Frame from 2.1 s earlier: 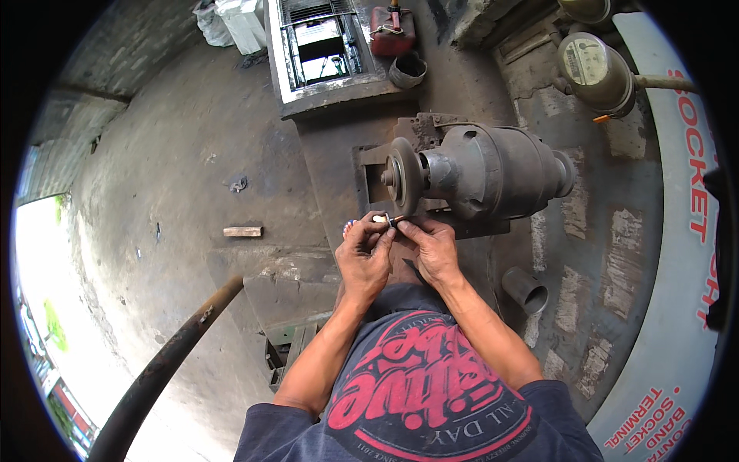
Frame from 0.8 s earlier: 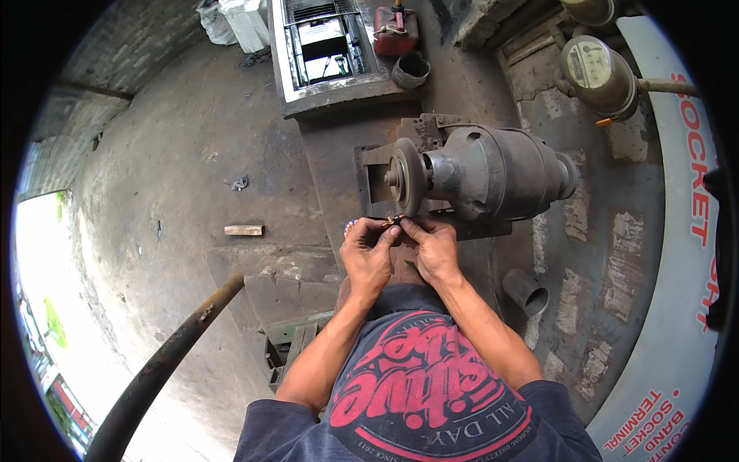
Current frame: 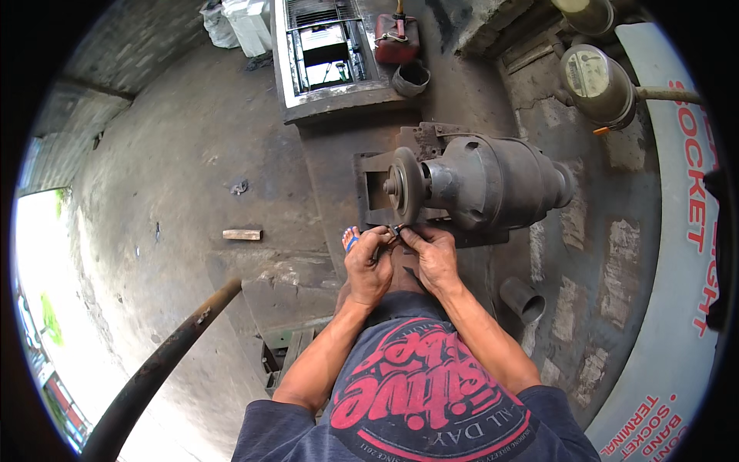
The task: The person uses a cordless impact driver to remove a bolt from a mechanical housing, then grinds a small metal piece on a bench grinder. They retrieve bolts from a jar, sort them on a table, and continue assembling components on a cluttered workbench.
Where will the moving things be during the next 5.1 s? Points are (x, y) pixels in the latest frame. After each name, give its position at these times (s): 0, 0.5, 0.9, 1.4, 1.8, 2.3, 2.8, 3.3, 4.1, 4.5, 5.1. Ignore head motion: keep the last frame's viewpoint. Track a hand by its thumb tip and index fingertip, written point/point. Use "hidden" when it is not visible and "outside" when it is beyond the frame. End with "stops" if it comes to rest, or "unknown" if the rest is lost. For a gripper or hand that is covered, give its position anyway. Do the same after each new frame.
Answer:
small black and copper metal part: (395, 231) (395, 236) (395, 228) (398, 227) (394, 231) (398, 232) (402, 247) (412, 243) (416, 228) stops
left hand: (390, 241)/(386, 236) (396, 247)/(389, 240) (396, 236)/(390, 234) (398, 238)/(391, 235) (395, 241)/(387, 239) (403, 244)/(394, 247) (397, 258)/(393, 250) (397, 239)/(404, 236) (404, 223)/(407, 223) (404, 220)/(406, 220) (404, 218)/(406, 217)
right hand: (405, 231)/(397, 228) (406, 236)/(397, 232) (406, 229)/(399, 226) (409, 228)/(402, 223) (405, 232)/(398, 228) (405, 232)/(400, 228) (412, 251)/(407, 239) (418, 246)/(416, 234) (420, 224)/(414, 217) stops

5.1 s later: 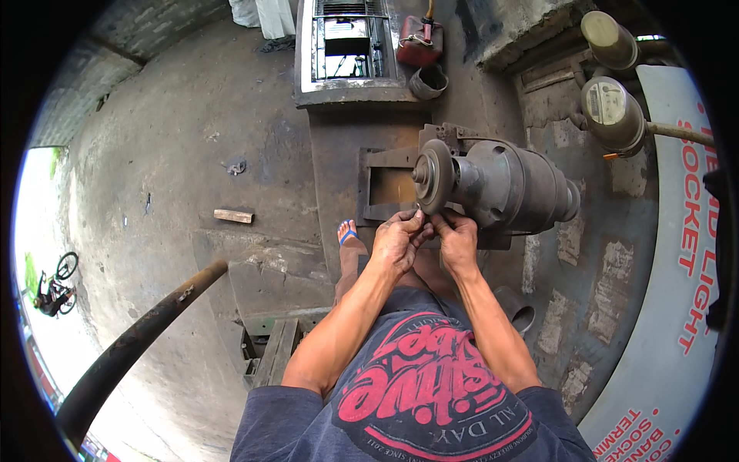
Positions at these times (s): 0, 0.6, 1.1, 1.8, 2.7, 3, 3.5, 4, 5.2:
small black and copper metal part: (427, 217) (433, 234) (427, 248) (421, 222) (423, 224) (421, 218) (419, 216) (425, 219) (427, 221)
left hand: (419, 211)/(419, 211) (423, 237)/(430, 228) (422, 240)/(427, 241) (417, 223)/(422, 220) (413, 223)/(417, 220) (413, 220)/(418, 219) (411, 219)/(415, 216) (417, 228)/(416, 227) (421, 221)/(425, 214)
right hand: (432, 216)/(426, 211) (439, 243)/(439, 232) (431, 257)/(421, 254) (427, 228)/(421, 220) (422, 227)/(417, 220) (423, 224)/(416, 219) (422, 223)/(415, 218) (426, 230)/(416, 226) (434, 226)/(436, 217)

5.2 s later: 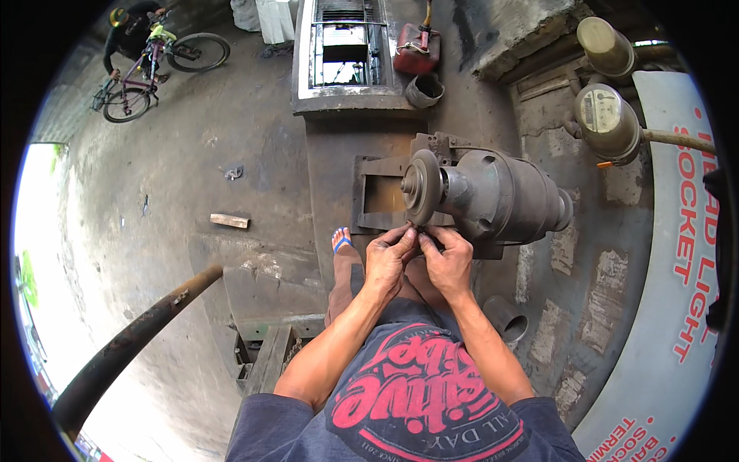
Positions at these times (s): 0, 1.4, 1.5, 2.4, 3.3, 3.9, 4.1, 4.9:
small black and copper metal part: (417, 231) (437, 333) (429, 339) (469, 364) outside outside outside outside
left hand: (411, 231)/(415, 224) (431, 336)/(440, 320) (423, 342)/(430, 331) (476, 362)/(471, 358) outside outside outside outside
right hand: (423, 236)/(426, 227) (471, 239)/(462, 232) (456, 273)/(445, 272) (453, 358)/(455, 348) outside outside outside outside

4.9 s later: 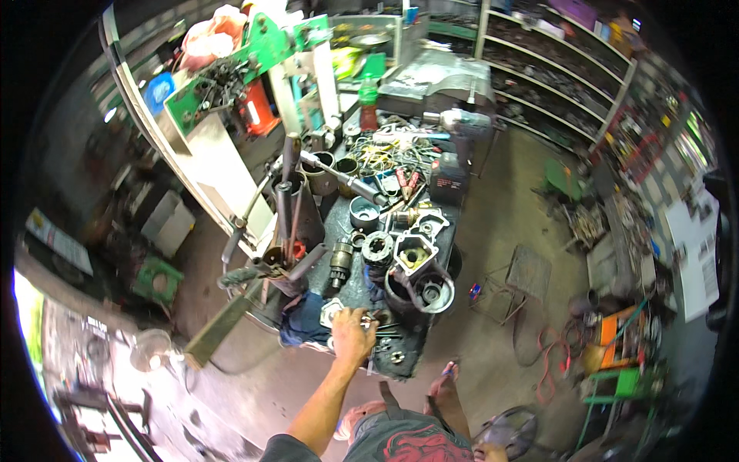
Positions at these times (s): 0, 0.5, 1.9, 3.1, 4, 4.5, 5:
cordless impact driver: (460, 139) (460, 139) (460, 139) (469, 170) (456, 126) stops
green lighter: hidden hidden hidden hidden hidden (388, 185) (389, 202)
tangle of wires with yellow pliers and red clamps: (390, 156) (390, 156) (390, 156) (390, 156) (371, 172) (379, 157) (384, 147)
left hand: (374, 324)/(365, 312) (368, 326)/(349, 319) (357, 355)/(360, 358) (309, 377)/(308, 391) (433, 210)/(424, 213) (407, 190)/(387, 190) (387, 213)/(375, 206)
right hand: (485, 444)/(477, 444) (471, 212)/(463, 209) (430, 216)/(426, 218) (485, 176)/(483, 179) (403, 184)/(391, 183) (404, 161)/(395, 161) (400, 130)/(391, 128)

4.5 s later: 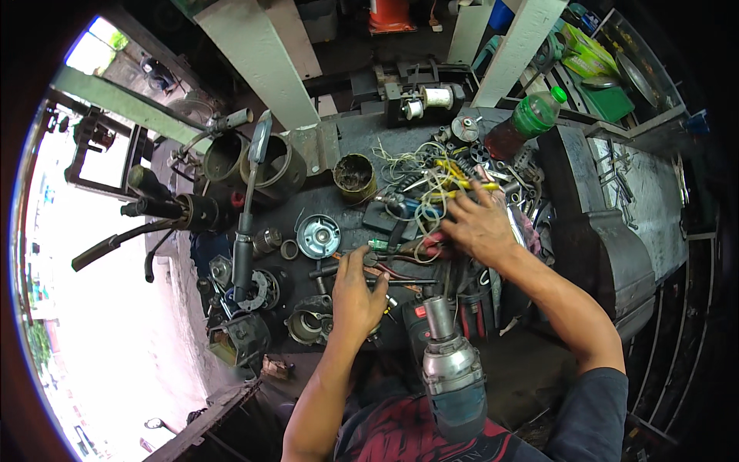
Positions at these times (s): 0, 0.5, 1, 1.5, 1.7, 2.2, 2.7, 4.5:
green lighter: (379, 245) (390, 244) (360, 286) (321, 264) (310, 245) (297, 227) (302, 194) (376, 248)
gas torch with long metal neck: (208, 131) (208, 131) (208, 131) (208, 131) (218, 127) (236, 123) (232, 126) (232, 131)
tangle of wires with yellow pliers and red clamps: (445, 194) (462, 193) stops
left hand: (383, 276)/(366, 248) (370, 251)/(374, 230) (338, 303)/(336, 282) (100, 163)/(106, 159) (172, 129)/(168, 121) (200, 139)/(194, 127) (196, 142)/(192, 135) (198, 147)/(193, 134)
right hand: (457, 237)/(448, 223) (506, 205)/(502, 188) (480, 300)/(468, 241) (276, 257)/(309, 248) (265, 245)/(307, 235) (265, 234)/(287, 238) (287, 207)/(294, 197) (376, 252)/(390, 250)

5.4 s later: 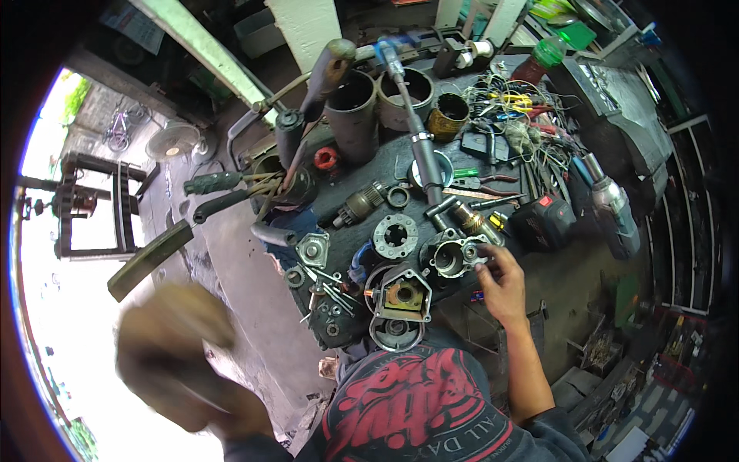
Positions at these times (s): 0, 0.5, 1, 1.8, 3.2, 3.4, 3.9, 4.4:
left hand: (201, 317)/(182, 261) (379, 332)/(370, 297) (516, 372)/(524, 349) (608, 309)/(609, 300) (690, 177)/(689, 175) (685, 163)/(684, 162) (672, 118)/(671, 116) (650, 70)/(648, 69)
right hand: (479, 266)/(480, 247) (505, 312)/(510, 300) (473, 357)/(475, 353) (519, 331)/(516, 333) (652, 216)/(650, 218) (657, 188)/(656, 188) (648, 119)/(646, 119) (631, 65)/(629, 65)

